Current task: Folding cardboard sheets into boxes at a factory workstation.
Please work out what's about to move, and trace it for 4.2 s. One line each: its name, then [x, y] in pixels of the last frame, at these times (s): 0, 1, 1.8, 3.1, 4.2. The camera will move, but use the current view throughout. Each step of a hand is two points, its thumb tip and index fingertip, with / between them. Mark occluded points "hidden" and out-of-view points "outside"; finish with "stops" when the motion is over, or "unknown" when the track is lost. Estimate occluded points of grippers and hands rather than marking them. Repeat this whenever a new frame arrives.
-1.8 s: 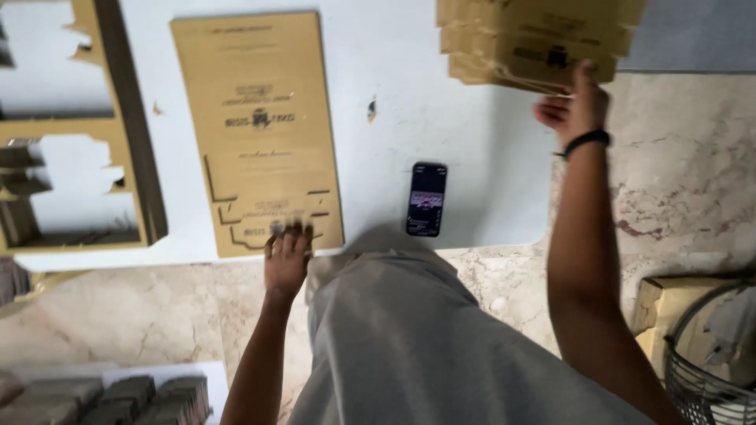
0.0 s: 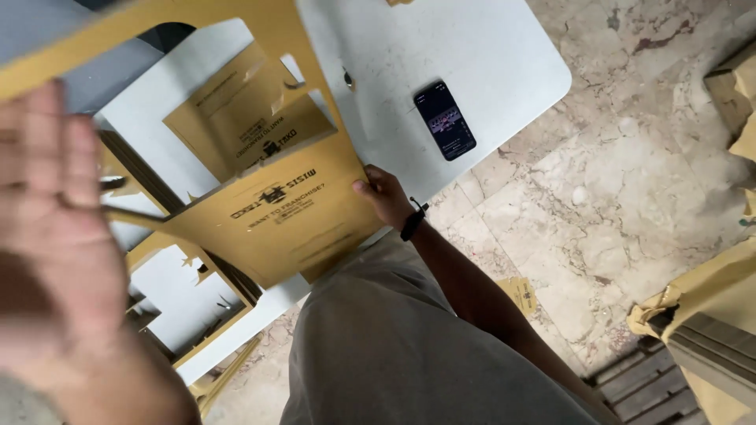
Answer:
brown printed cardboard sheets with one cut-out window: [242, 165] [267, 186] stops
right hand: [355, 180]/[355, 180] [362, 194]/[376, 179] [265, 228]/[278, 239] [253, 229]/[275, 240] [269, 249]/[283, 260]

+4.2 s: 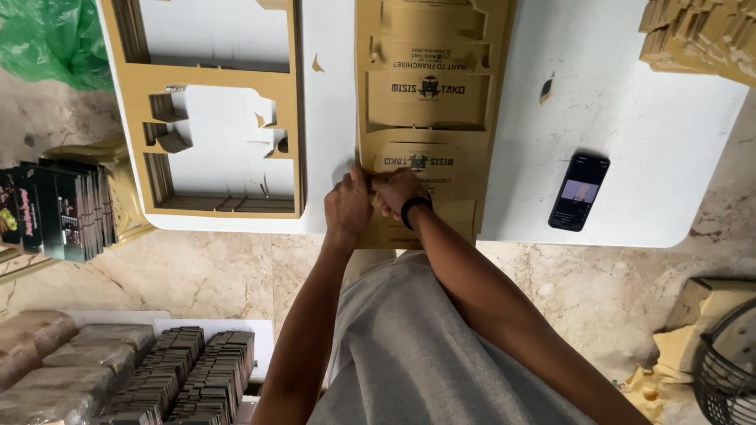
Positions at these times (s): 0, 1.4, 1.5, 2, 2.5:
left hand: [360, 196]/[356, 177] [370, 229]/[351, 230] [366, 234]/[353, 234] [377, 186]/[364, 184] [373, 191]/[355, 189]
right hand: [370, 183]/[376, 204] [383, 219]/[397, 223] [386, 231]/[398, 225] [385, 211]/[400, 221] [390, 214]/[396, 224]

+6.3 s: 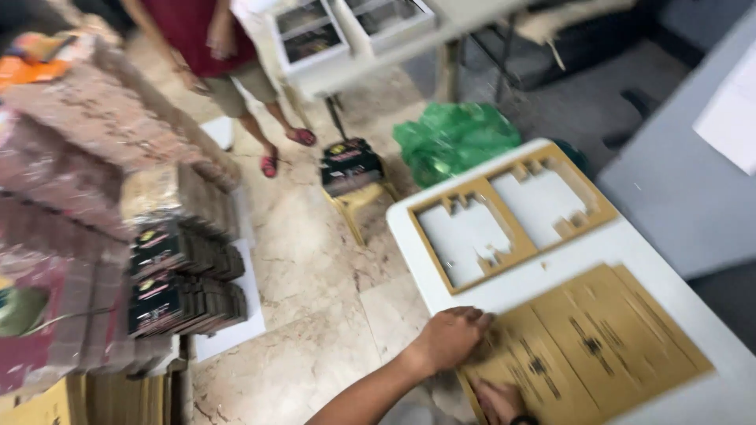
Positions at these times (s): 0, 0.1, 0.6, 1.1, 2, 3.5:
brown printed cardboard sheets with one cut-out window: [573, 352] [563, 354] [559, 358] [560, 356] [569, 356] hidden
left hand: [479, 335]/[488, 317] [475, 370]/[491, 346] [520, 410]/[552, 392] [506, 420]/[568, 409] [577, 412]/[578, 355] unknown
right hand: [474, 379]/[483, 398] [490, 391]/[489, 408] outside outside [559, 420]/outside unknown

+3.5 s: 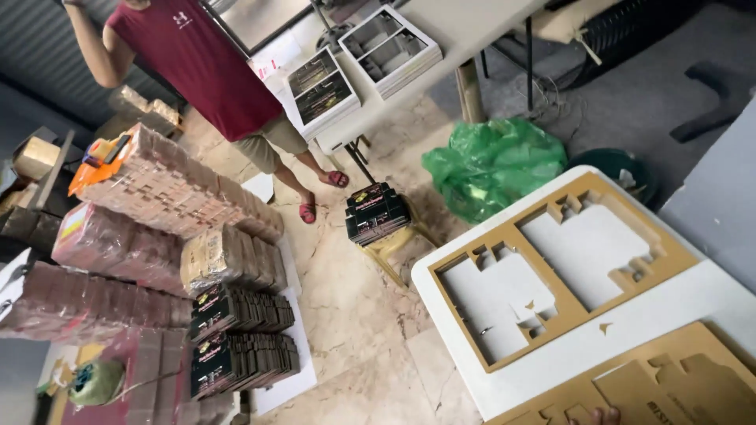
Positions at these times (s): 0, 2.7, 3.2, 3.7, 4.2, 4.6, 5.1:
brown printed cardboard sheets with one cut-out window: hidden [624, 389] [640, 401] [651, 410] outside outside outside

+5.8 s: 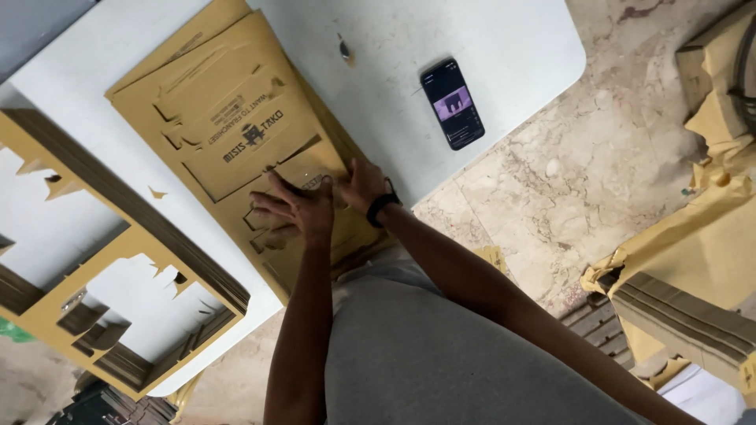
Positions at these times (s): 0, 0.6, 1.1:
right hand: [339, 180]/[350, 178] [341, 164]/[338, 181] [335, 171]/[341, 169]

